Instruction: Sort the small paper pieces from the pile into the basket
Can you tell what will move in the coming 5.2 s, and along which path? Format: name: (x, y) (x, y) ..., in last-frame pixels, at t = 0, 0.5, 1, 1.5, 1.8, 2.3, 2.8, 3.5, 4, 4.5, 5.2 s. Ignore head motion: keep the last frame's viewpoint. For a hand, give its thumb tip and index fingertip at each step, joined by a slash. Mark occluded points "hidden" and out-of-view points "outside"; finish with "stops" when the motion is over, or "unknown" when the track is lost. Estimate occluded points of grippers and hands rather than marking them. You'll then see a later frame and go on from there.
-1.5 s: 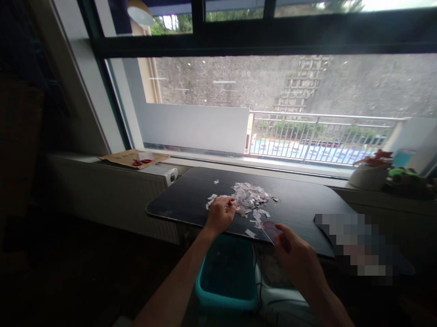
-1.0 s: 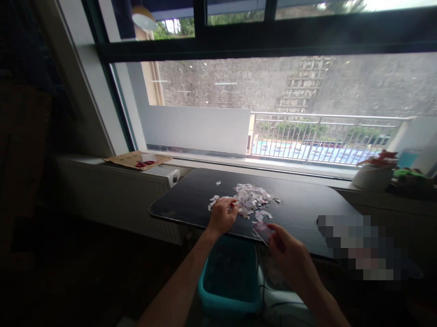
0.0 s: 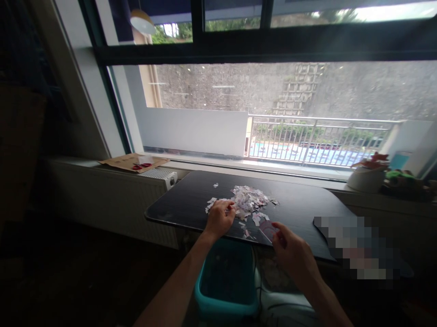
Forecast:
pink transparent protractor: (268, 231) (252, 231) (246, 227) (244, 233) (247, 233) (251, 233) (248, 231) (253, 231) (258, 231) (257, 230) (249, 225)
right hand: (274, 236)/(269, 225) (263, 235)/(255, 224) (258, 235)/(247, 224) (259, 237)/(249, 227) (262, 238)/(252, 227) (265, 237)/(255, 226) (259, 237)/(250, 226) (264, 234)/(256, 224) (267, 231)/(260, 221) (267, 232)/(260, 221) (259, 226)/(252, 217)

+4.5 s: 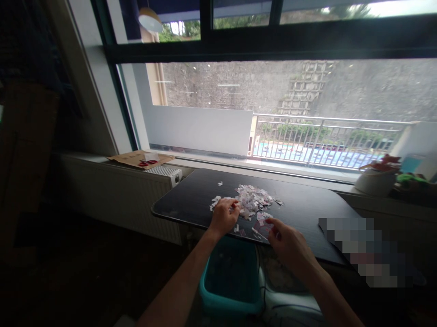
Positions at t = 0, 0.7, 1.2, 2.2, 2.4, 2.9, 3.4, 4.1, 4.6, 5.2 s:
pink transparent protractor: (262, 230) (254, 225) (248, 231) (267, 224) (270, 224) (276, 234) (281, 228) (289, 242) stops
right hand: (272, 232)/(265, 221) (264, 225)/(257, 216) (260, 235)/(249, 226) (273, 230)/(265, 221) (280, 227)/(272, 223) (279, 235)/(269, 234) (290, 228)/(281, 225) (295, 239)/(285, 238) (300, 242)/(289, 238) (298, 241)/(289, 234)

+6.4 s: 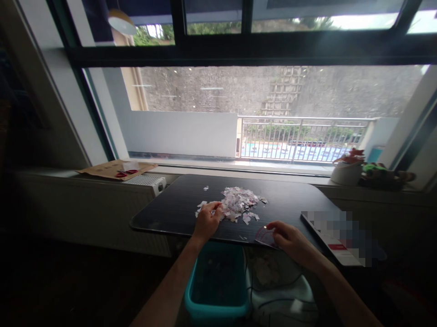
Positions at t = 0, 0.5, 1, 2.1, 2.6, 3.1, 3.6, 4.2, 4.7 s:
pink transparent protractor: (266, 237) (269, 223) (265, 219) (260, 217) (256, 215) (259, 216) (257, 222) (257, 219) (258, 218)
right hand: (275, 235)/(267, 231) (277, 224)/(271, 217) (271, 217)/(269, 208) (265, 216)/(263, 211) (262, 217)/(260, 212) (266, 215)/(263, 212) (264, 219)/(260, 216) (264, 217)/(260, 214) (265, 216)/(262, 212)

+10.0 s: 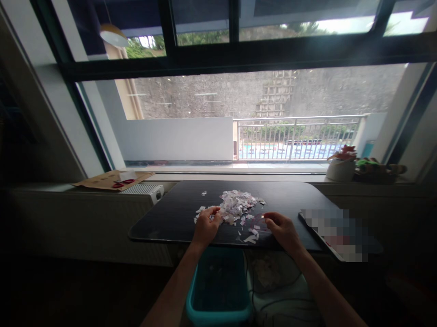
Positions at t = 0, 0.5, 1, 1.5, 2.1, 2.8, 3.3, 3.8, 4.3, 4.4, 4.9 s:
pink transparent protractor: (258, 221) (250, 223) (250, 223) (251, 226) (264, 227) (266, 240) (259, 243) (245, 240) (246, 244) (246, 244) (246, 241)
small bunch of white paper scraps: (252, 237) (252, 237) (252, 237) (252, 237) (255, 239) (256, 243) (257, 243) (250, 245) stops
right hand: (267, 220)/(262, 218) (260, 222)/(255, 220) (261, 223)/(255, 220) (262, 226)/(256, 224) (271, 226)/(263, 224) (277, 243)/(267, 239) (275, 245)/(264, 243) (260, 241)/(249, 240) (258, 245)/(246, 243) stops

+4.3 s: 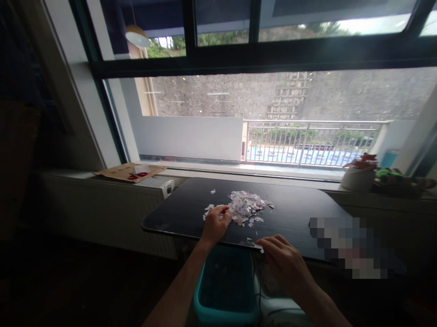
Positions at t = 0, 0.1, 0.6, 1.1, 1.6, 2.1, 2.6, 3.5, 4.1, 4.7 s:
pink transparent protractor: (255, 245) (254, 245) (255, 242) (272, 244) (273, 246) (281, 246) (286, 246) (286, 247) (276, 225) (279, 229)
small bunch of white paper scraps: (260, 248) (260, 248) (261, 248) (267, 246) (266, 246) (271, 245) (273, 245) (273, 249) hidden hidden
right hand: (267, 248)/(255, 244) (266, 248)/(255, 244) (265, 247)/(253, 243) (283, 244)/(272, 242) (289, 248)/(278, 244) (296, 250)/(284, 247) (300, 249)/(289, 244) (303, 253)/(293, 247) (288, 228)/(282, 218) (303, 268)/(290, 250)

